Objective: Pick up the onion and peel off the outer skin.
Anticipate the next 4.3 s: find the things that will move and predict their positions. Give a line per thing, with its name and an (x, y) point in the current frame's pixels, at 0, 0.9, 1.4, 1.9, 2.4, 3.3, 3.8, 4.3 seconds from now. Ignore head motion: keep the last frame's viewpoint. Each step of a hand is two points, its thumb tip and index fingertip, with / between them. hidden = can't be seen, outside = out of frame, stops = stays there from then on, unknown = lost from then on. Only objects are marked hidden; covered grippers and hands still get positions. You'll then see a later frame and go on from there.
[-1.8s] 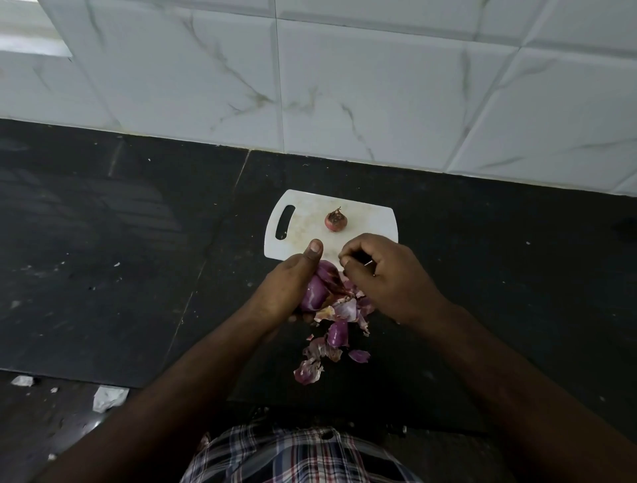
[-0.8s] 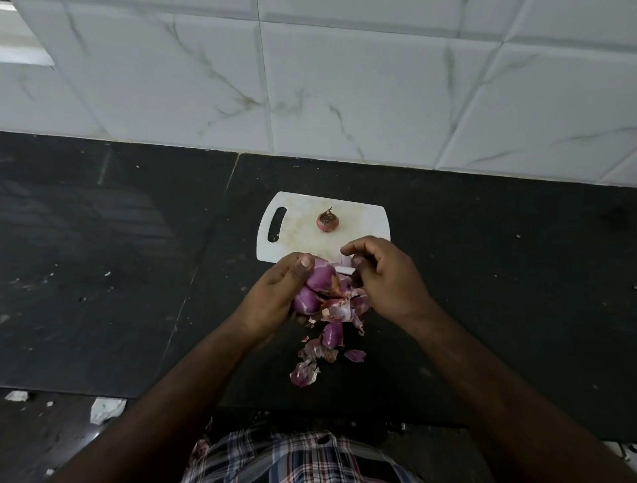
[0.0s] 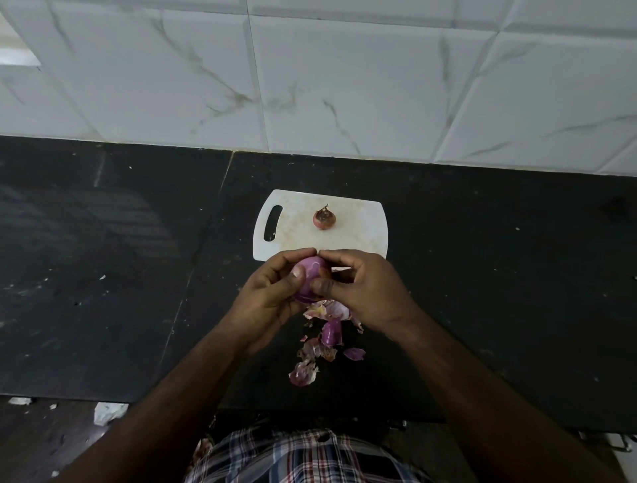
larger red onion bulb: (311, 277) (307, 273) (310, 267) (311, 265) (294, 257) (305, 270) (308, 273) (298, 271)
left hand: (303, 267)/(314, 253) (319, 302)/(318, 253) (321, 295)/(319, 248) (322, 295)/(319, 249) (295, 285)/(303, 236) (304, 301)/(314, 250) (304, 306)/(316, 254) (294, 290)/(302, 244)
right hand: (307, 283)/(314, 250) (325, 271)/(321, 247) (331, 261)/(329, 252) (331, 265)/(331, 259) (358, 267)/(342, 256) (317, 270)/(322, 254) (330, 244)/(336, 250) (347, 261)/(341, 247)

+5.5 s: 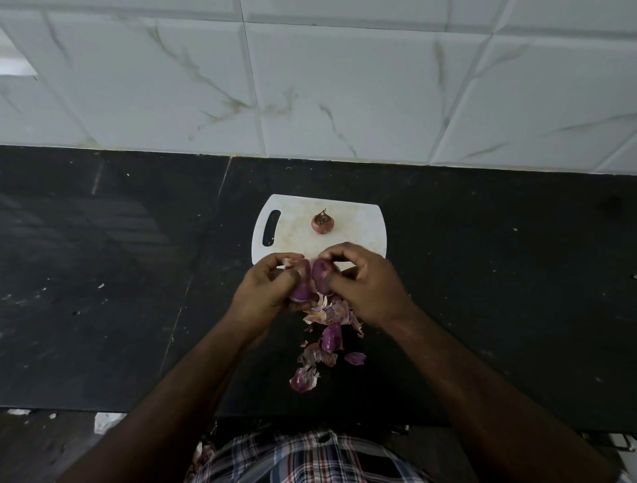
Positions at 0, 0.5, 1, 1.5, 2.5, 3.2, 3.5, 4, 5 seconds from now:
larger red onion bulb: (301, 282) (298, 278) (306, 304) (302, 307) (294, 313) (307, 321) (305, 323) (305, 311) (298, 295)
smaller red onion bulb: (322, 275) (336, 269) (321, 266) (326, 267) (319, 282) (325, 289) (321, 292) (323, 279) (317, 280)
left hand: (302, 271)/(304, 262) (283, 275)/(308, 257) (331, 277)/(327, 254) (338, 276)/(327, 252) (324, 280)/(329, 280) (327, 292)/(323, 273) (328, 294)/(322, 277) (327, 283)/(324, 264) (326, 291)/(317, 261)
right hand: (323, 272)/(318, 257) (346, 265)/(339, 254) (335, 264)/(328, 250) (345, 251)/(340, 253) (353, 268)/(337, 262) (355, 270)/(349, 264) (371, 260)/(362, 270) (340, 271)/(335, 271) (342, 283)/(339, 276)

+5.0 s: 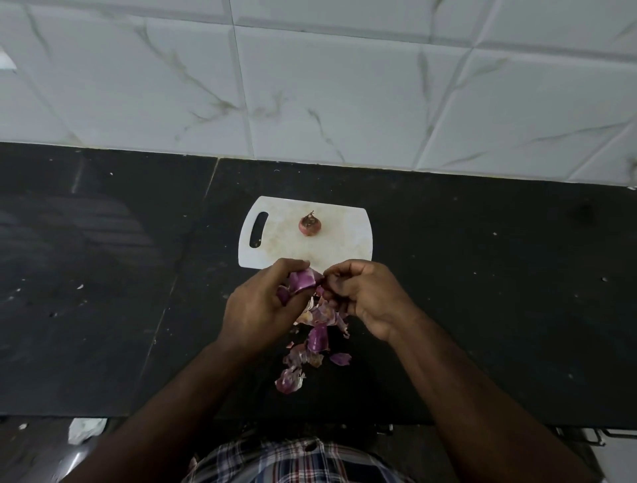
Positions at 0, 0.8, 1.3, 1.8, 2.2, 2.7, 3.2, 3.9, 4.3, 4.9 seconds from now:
larger red onion bulb: (284, 295) (291, 308) (281, 309) (280, 299) (280, 287) (259, 286) (280, 309) (280, 304) (269, 303) (268, 301)
smaller red onion bulb: (304, 281) (310, 272) (305, 273) (299, 260) (288, 248) (268, 245) (298, 262) (290, 267) (293, 273) (290, 273)
left hand: (312, 291)/(304, 262) (311, 269)/(314, 269) (295, 254)/(314, 267) (295, 254)/(305, 262) (280, 245)/(308, 254) (264, 245)/(278, 247) (302, 274)/(296, 258) (289, 264)/(299, 264) (276, 269)/(294, 271) (278, 272)/(298, 265)
right hand: (328, 284)/(325, 276) (334, 247)/(326, 243) (309, 257)/(308, 253) (316, 264)/(320, 245) (310, 260)/(313, 254) (324, 294)/(316, 287) (316, 260)/(316, 252) (305, 277)/(306, 266) (311, 272)/(311, 264) (309, 272)/(309, 263)

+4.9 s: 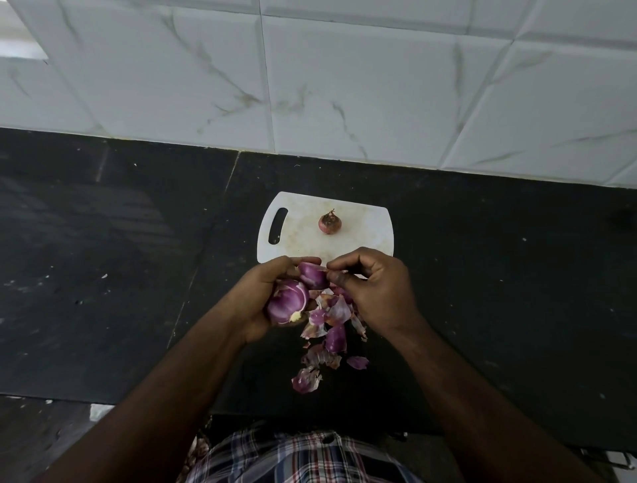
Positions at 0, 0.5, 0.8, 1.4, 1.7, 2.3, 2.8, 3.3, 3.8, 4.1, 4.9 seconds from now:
larger red onion bulb: (288, 302) (292, 311) (292, 310) (297, 305) (297, 314) (308, 303) (311, 295) (303, 294) (301, 273) (308, 266) (314, 276)
smaller red onion bulb: (312, 275) (319, 281) (318, 278) (320, 264) (335, 252) (345, 265) (340, 272) (369, 233) (365, 225) stops
left hand: (299, 273)/(319, 266) (301, 297)/(319, 276) (303, 295)/(317, 272) (318, 283)/(328, 280) (316, 290)/(322, 279) (325, 269)/(333, 275) (320, 259)/(322, 278) (305, 255)/(316, 271) (309, 282)/(308, 261) (313, 281)/(312, 251) (316, 279)/(319, 258)
right hand: (331, 275)/(331, 265) (333, 270)/(332, 265) (330, 265)/(330, 258) (340, 255)/(339, 250) (354, 254)/(353, 249) (357, 269)/(355, 260) (356, 266)/(352, 259) (387, 227)/(381, 222) (375, 218)/(377, 213) (338, 248)/(332, 240) (323, 276)/(326, 264)

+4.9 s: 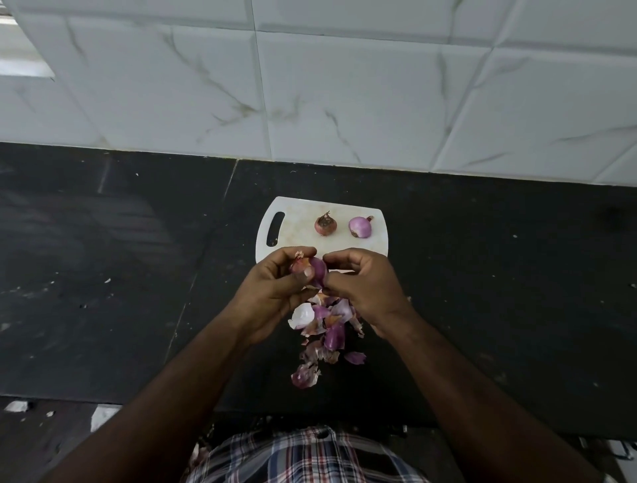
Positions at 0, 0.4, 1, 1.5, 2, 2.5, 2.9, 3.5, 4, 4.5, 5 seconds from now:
larger red onion bulb: (310, 271) (317, 272) (321, 271) (315, 260) (315, 265) (313, 270) (317, 273) (317, 277) (319, 281) (316, 280) (314, 281)
left hand: (311, 273)/(314, 255) (318, 276)/(321, 258) (318, 276)/(319, 261) (314, 258)/(319, 261) (325, 278)/(321, 247) (313, 284)/(321, 250) (320, 296)/(322, 263) (318, 298)/(322, 267) (320, 297)/(322, 264) (308, 292)/(324, 270) (311, 284)/(320, 269)
right hand: (317, 270)/(321, 260) (323, 275)/(320, 260) (328, 268)/(324, 258) (328, 257)/(330, 243) (344, 253)/(344, 244) (340, 278)/(340, 269) (329, 284)/(320, 256) (332, 278)/(322, 259) (326, 282)/(323, 264) (324, 297)/(329, 271) (327, 294)/(334, 286)

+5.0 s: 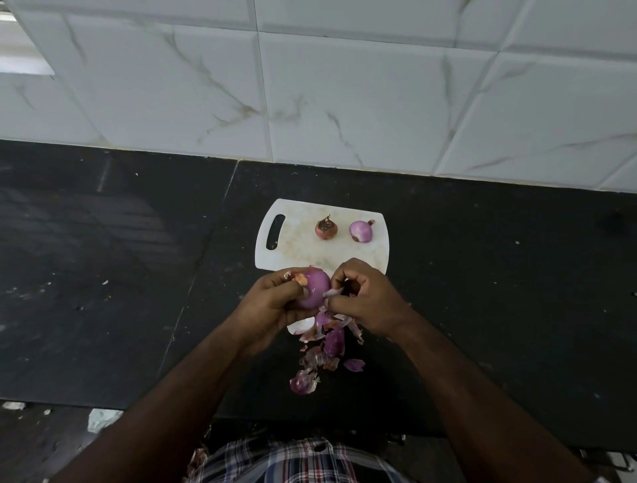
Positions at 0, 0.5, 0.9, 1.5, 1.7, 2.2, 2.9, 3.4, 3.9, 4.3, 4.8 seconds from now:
left hand: (311, 291)/(320, 275) (305, 287)/(316, 275) (317, 300)/(323, 287) (332, 291)/(326, 274) (333, 315)/(342, 292) (327, 314)/(321, 286) (327, 308)/(316, 273) (324, 303)/(312, 280) (326, 305)/(313, 273) (326, 310)/(309, 267) (336, 315)/(315, 275)
right hand: (326, 301)/(334, 294) (340, 291)/(337, 285) (321, 275)/(318, 259) (326, 259)/(319, 263) (368, 240)/(356, 247) (323, 286)/(322, 264) (322, 273)/(318, 263) (332, 281)/(322, 273) (327, 278)/(334, 269) (324, 274)/(333, 261) (321, 274)/(325, 257)

